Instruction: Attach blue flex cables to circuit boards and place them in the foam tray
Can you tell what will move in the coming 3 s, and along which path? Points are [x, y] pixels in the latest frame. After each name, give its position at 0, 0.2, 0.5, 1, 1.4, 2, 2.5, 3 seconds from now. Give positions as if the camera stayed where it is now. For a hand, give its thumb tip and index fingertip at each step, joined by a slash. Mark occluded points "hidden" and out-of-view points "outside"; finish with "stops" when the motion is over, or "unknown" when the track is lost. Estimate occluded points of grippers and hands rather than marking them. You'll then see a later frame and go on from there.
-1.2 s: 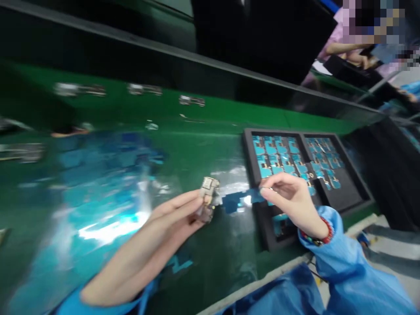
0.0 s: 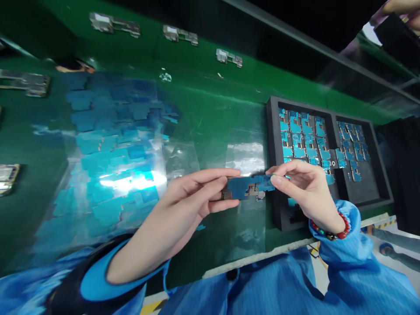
circuit board with metal shields: [244, 190] [241, 185] [244, 177] [246, 181] stops
left hand: [238, 180]/[240, 175] [236, 172]/[237, 169] [226, 177]/[235, 169] [236, 195]/[237, 169] [240, 197]/[238, 169] [239, 198]/[238, 170] [243, 191]/[237, 171] [243, 191]/[237, 173]

